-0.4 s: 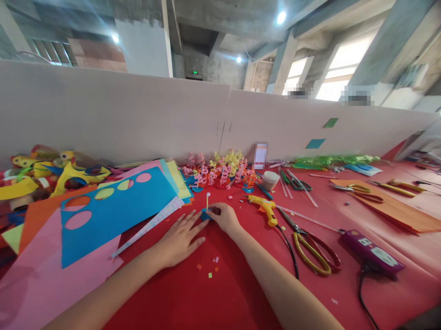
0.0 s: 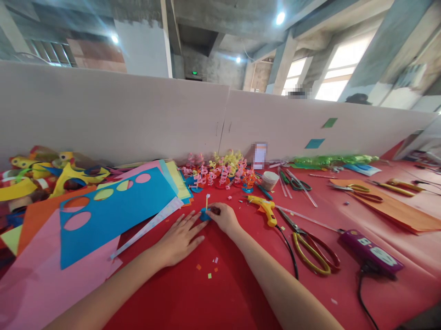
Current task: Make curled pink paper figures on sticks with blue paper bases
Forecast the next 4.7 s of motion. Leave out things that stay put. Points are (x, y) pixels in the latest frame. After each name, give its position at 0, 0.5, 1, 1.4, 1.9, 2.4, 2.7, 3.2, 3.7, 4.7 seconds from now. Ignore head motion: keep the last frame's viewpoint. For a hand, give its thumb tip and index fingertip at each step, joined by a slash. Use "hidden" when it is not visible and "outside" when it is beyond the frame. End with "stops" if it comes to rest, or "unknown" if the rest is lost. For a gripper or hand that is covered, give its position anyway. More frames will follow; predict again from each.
blue paper disc with white stick: (205, 212) (206, 212) (205, 210) (205, 210) (201, 208) (196, 203) stops
left hand: (204, 239)/(208, 222) (203, 238)/(209, 221) (203, 237)/(209, 220) (202, 235)/(208, 220) (197, 229)/(202, 218) (191, 219)/(193, 214) (191, 221)/(193, 213) (191, 221)/(191, 212) (192, 222)/(191, 211) (193, 224)/(195, 211)
right hand: (207, 212)/(205, 209) (207, 211)/(205, 210) (207, 212)/(205, 210) (207, 212)/(205, 210) (203, 210)/(201, 208) (198, 203)/(197, 203) (196, 202)/(195, 202) (197, 202)/(196, 203) (199, 202)/(197, 202) (200, 206)/(196, 203)

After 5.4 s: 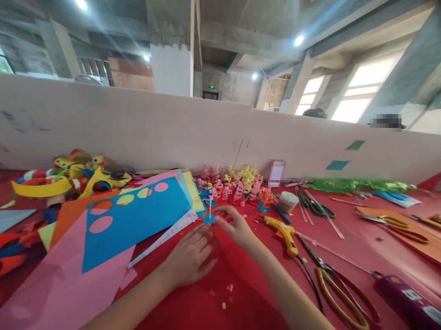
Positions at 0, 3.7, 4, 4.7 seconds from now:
pink paper sheet: (77, 279) outside outside (191, 286)
long white paper strip: (167, 234) (174, 235) (167, 229) (149, 215)
left hand: (215, 258)/(218, 245) (147, 251)/(156, 249) unknown
right hand: (215, 218)/(213, 217) (199, 292)/(193, 290) (200, 291)/(192, 287) (218, 256)/(211, 255)

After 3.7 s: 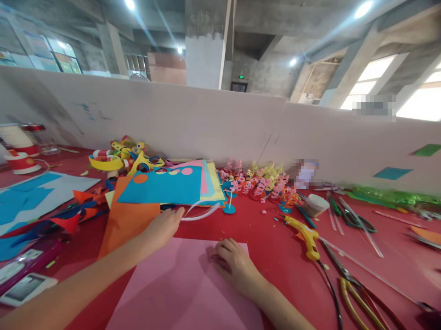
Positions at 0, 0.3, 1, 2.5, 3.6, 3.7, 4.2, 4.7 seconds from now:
pink paper sheet: (187, 289) (188, 285) (209, 256) (212, 240) stops
long white paper strip: (196, 214) (191, 207) (178, 194) stops
right hand: (215, 263)/(210, 260) (215, 262)/(209, 258) (234, 239)/(228, 236) (265, 275)/(270, 280) (266, 273)/(268, 279) (265, 273)/(269, 278) (264, 273)/(268, 276) (269, 275)/(273, 279)

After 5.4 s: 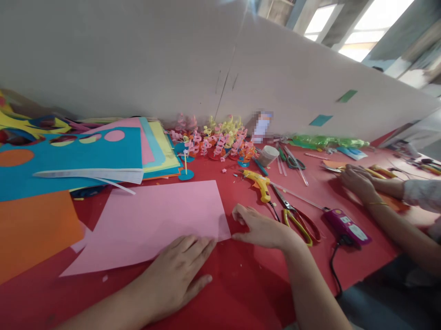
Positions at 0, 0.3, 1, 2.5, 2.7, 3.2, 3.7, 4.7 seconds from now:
pink paper sheet: (154, 224) (155, 224) (163, 221) (164, 221) (165, 222) (179, 220) (179, 221) (180, 225)
left hand: (209, 277)/(217, 245) (205, 271)/(214, 243) (157, 254)/(167, 246) (152, 258)/(184, 253) (167, 258)/(192, 253) (161, 264)/(164, 267) (153, 262)/(159, 261) (133, 273)/(135, 272)
right hand: (236, 237)/(236, 223) (217, 228)/(221, 223) (217, 234)/(220, 233) (236, 247)/(223, 245) (230, 235)/(222, 236) (192, 251)/(197, 249) (192, 251)/(191, 249) (178, 279)/(160, 267)

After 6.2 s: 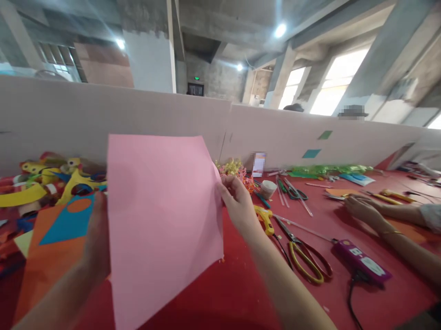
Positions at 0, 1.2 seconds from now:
pink paper sheet: (164, 218) (179, 228)
right hand: (219, 185)/(220, 189) (238, 175)/(232, 179)

